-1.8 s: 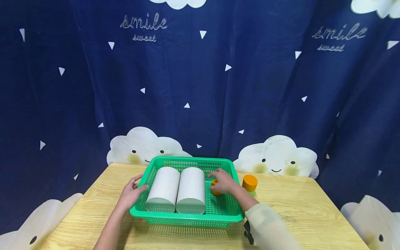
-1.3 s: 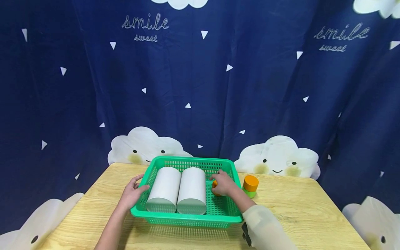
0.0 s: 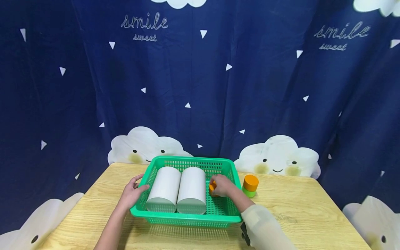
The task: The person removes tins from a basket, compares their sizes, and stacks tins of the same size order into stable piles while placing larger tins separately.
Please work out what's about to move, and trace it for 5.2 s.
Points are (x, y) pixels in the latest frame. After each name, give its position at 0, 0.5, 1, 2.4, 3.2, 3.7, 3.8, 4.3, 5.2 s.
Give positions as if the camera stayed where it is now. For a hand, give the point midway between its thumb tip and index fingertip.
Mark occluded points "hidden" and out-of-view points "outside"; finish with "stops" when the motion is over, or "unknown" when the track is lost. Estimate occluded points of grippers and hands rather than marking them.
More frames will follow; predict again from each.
small orange tin: (214, 188) (214, 190) (214, 189) (216, 182) (220, 177) (224, 175) (224, 175) (228, 173) (237, 171)
right hand: (213, 189) (212, 189) (212, 188) (214, 181) (218, 176) (222, 174) (222, 174) (226, 172) (236, 170)

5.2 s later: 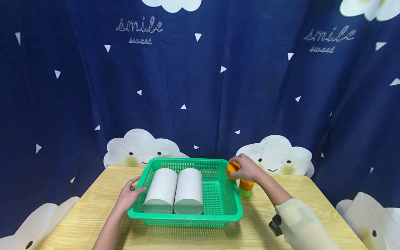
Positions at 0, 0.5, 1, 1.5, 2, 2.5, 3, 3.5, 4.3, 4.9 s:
small orange tin: (233, 171) (239, 171) (245, 173) (249, 174) stops
right hand: (232, 169) (238, 170) (243, 172) (247, 173) (249, 174) (250, 173) (248, 174) stops

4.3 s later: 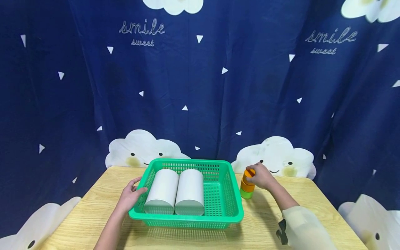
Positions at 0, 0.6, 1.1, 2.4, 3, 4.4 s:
right hand: (248, 174) (248, 175) (248, 173) (221, 166) (207, 176) (198, 179)

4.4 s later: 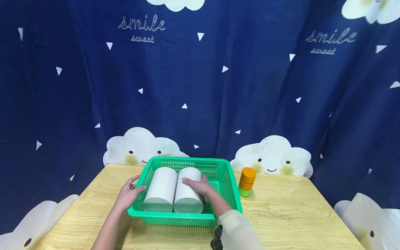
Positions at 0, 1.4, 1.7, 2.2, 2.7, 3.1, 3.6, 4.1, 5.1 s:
large white tin: (189, 190) (194, 187) (196, 186) (200, 183) (205, 180) (212, 179) (220, 180) (230, 181) (243, 182)
right hand: (197, 177) (198, 172) (199, 170) (203, 166) (208, 163) (215, 161) (222, 161) (232, 163) (245, 164)

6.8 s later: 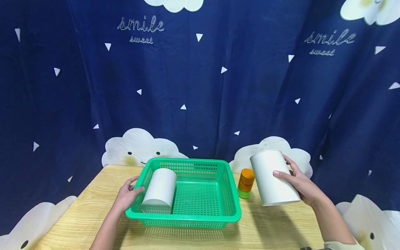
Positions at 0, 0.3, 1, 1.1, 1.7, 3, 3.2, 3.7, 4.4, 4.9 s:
large white tin: (274, 178) (278, 178) (280, 182) (280, 183) (278, 184) (273, 185) (273, 186) (272, 185) stops
right hand: (281, 162) (286, 163) (289, 171) (288, 171) (286, 174) (280, 179) (279, 180) (277, 181) stops

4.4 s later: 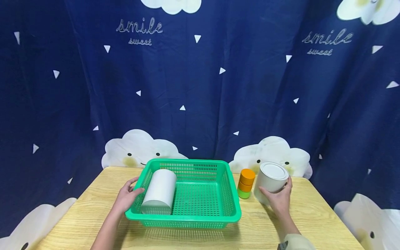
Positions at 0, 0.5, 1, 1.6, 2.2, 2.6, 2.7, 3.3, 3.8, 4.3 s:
right hand: (276, 180) (275, 180) (276, 179) (276, 180) (283, 181) (283, 180) (282, 179) (272, 171) (253, 167) (236, 166)

